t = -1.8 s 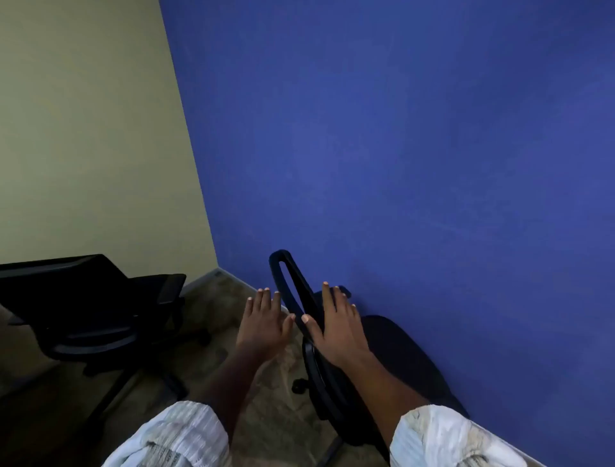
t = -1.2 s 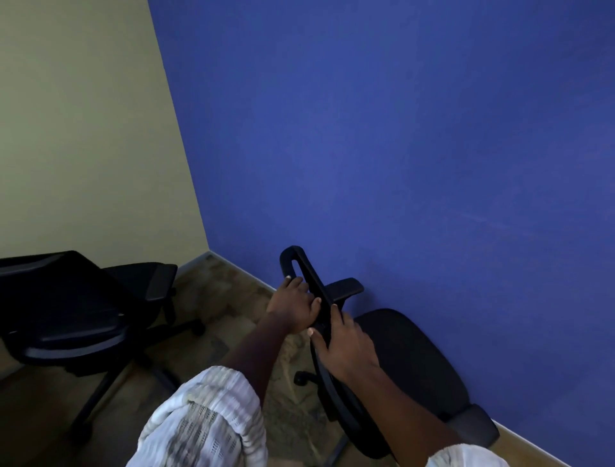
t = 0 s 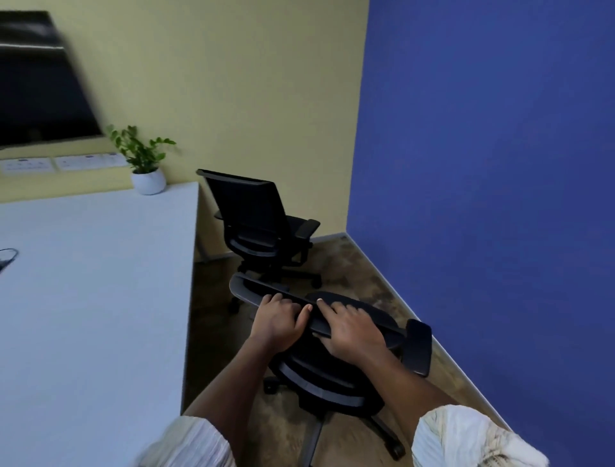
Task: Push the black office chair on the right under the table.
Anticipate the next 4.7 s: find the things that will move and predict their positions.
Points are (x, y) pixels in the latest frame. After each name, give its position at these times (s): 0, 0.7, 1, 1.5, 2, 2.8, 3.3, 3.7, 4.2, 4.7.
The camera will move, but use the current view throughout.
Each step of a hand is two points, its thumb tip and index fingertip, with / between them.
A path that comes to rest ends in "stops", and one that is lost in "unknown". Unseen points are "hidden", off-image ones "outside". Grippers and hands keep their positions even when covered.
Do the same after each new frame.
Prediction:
black office chair: (332, 356) (275, 319) (275, 325) (262, 340) (235, 341) (222, 298) stops
black office chair: (259, 226) (259, 226) (259, 226) (259, 226) (259, 226) (259, 226) (264, 222) (262, 221) (286, 218) (289, 215)
left hand: (308, 305)/(295, 320) (277, 279)/(262, 301) (290, 274)/(281, 298) (282, 259)/(271, 286) (250, 257)/(246, 283) (240, 206)/(232, 215) (244, 179)/(240, 179) (242, 182)/(235, 181) (297, 173)/(291, 181) (302, 171)/(298, 183)
right hand: (317, 333)/(321, 295) (294, 291)/(279, 267) (299, 281)/(276, 265) (274, 264)/(249, 256) (237, 257)/(212, 250) (245, 199)/(230, 184) (250, 185)/(245, 176) (257, 186)/(256, 184) (305, 174)/(304, 176) (307, 170)/(302, 170)

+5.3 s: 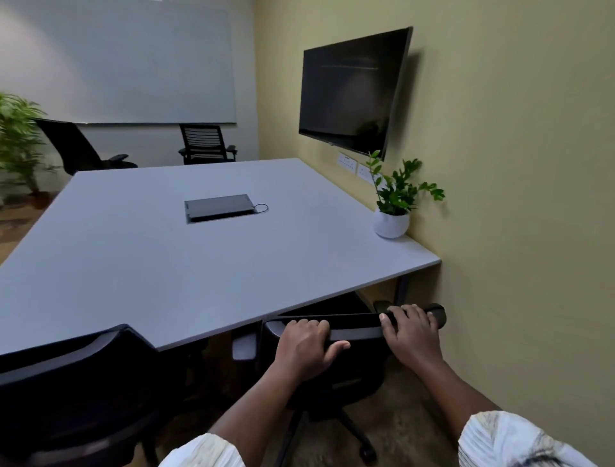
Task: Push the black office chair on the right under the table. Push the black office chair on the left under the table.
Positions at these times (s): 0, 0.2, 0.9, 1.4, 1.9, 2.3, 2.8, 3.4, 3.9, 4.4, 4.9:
black office chair: (336, 356) (325, 326) (333, 285) (361, 273) (361, 273) hidden hidden hidden hidden hidden hidden
left hand: (348, 343)/(319, 337) (332, 304)/(307, 306) (323, 266)/(302, 268) (297, 285)/(271, 267) (74, 434)/outside outside outside outside outside outside outside
right hand: (386, 315)/(391, 312) (363, 284)/(369, 279) (344, 249)/(346, 244) (305, 266)/(305, 252) (99, 410)/(92, 366) outside outside outside outside outside outside

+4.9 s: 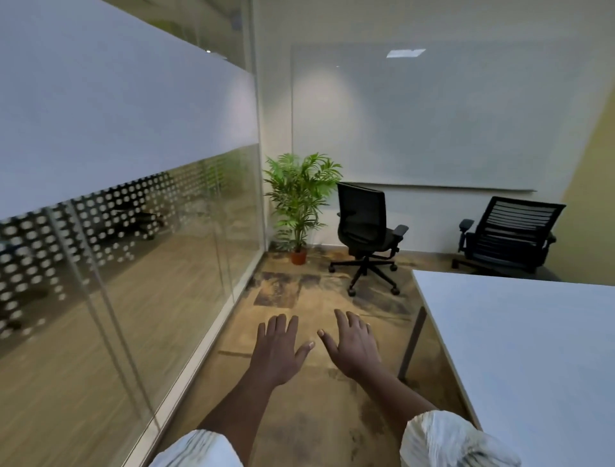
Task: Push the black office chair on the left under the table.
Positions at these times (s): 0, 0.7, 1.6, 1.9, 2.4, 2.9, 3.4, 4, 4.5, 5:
black office chair: (366, 229) (366, 229) (366, 229) (368, 234) (366, 238) (370, 236) (377, 239) (389, 247) (392, 243) (394, 228)
left hand: (311, 340)/(295, 318) (334, 238)/(327, 232) (363, 189)/(358, 187) (366, 184)/(360, 182) (361, 191)/(358, 191) (382, 197)/(379, 197) (397, 206)/(393, 207) (423, 219)/(419, 222) (429, 220)/(428, 222) (418, 204)/(417, 206)
right hand: (320, 329)/(337, 309) (342, 230)/(354, 227) (370, 186)/(377, 184) (371, 182)/(377, 180) (364, 187)/(365, 187) (382, 191)/(379, 192) (405, 199)/(395, 197) (439, 214)/(415, 211) (438, 212)/(419, 212) (418, 204)/(409, 203)

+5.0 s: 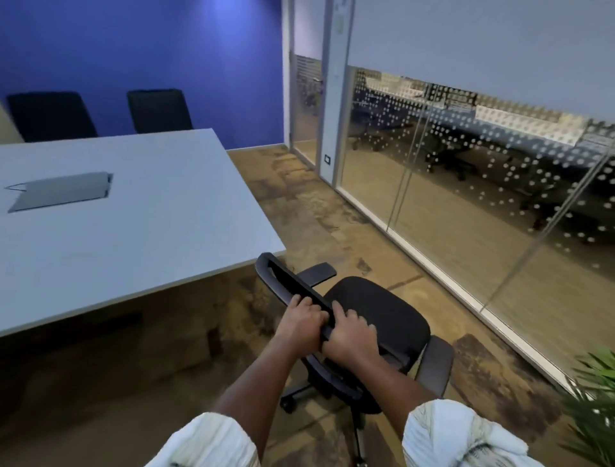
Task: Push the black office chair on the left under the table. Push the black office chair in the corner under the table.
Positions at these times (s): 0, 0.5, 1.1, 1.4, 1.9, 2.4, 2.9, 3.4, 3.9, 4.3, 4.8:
black office chair: (351, 337) (327, 412) outside outside (182, 400) (178, 343) (169, 304) (188, 293) (107, 310) stops
left hand: (318, 330)/(319, 328) (300, 434)/(294, 426) outside outside (107, 447)/(105, 456) (110, 353)/(110, 355) (109, 293)/(108, 292) (128, 291)/(116, 269) outside unknown
right hand: (321, 338)/(336, 301) (301, 441)/(310, 387) outside outside (198, 417)/(200, 362) (187, 324)/(189, 295) (173, 277)/(178, 258) (165, 274)/(166, 245) outside outside unknown

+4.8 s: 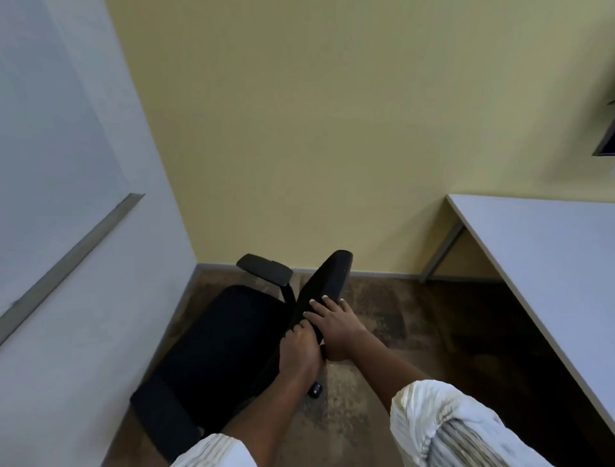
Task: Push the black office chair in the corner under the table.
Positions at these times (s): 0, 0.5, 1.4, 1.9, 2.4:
black slatted-back office chair: (250, 351) (273, 387) (385, 331) (446, 318) (479, 283)
left hand: (319, 342)/(306, 321) (323, 390)/(320, 371) (398, 354)/(408, 337) (420, 306)/(435, 299) (450, 258)/(460, 258)
right hand: (318, 346)/(305, 310) (322, 386)/(323, 350) (406, 357)/(421, 332) (462, 329)/(480, 324) (494, 284)/(513, 293)

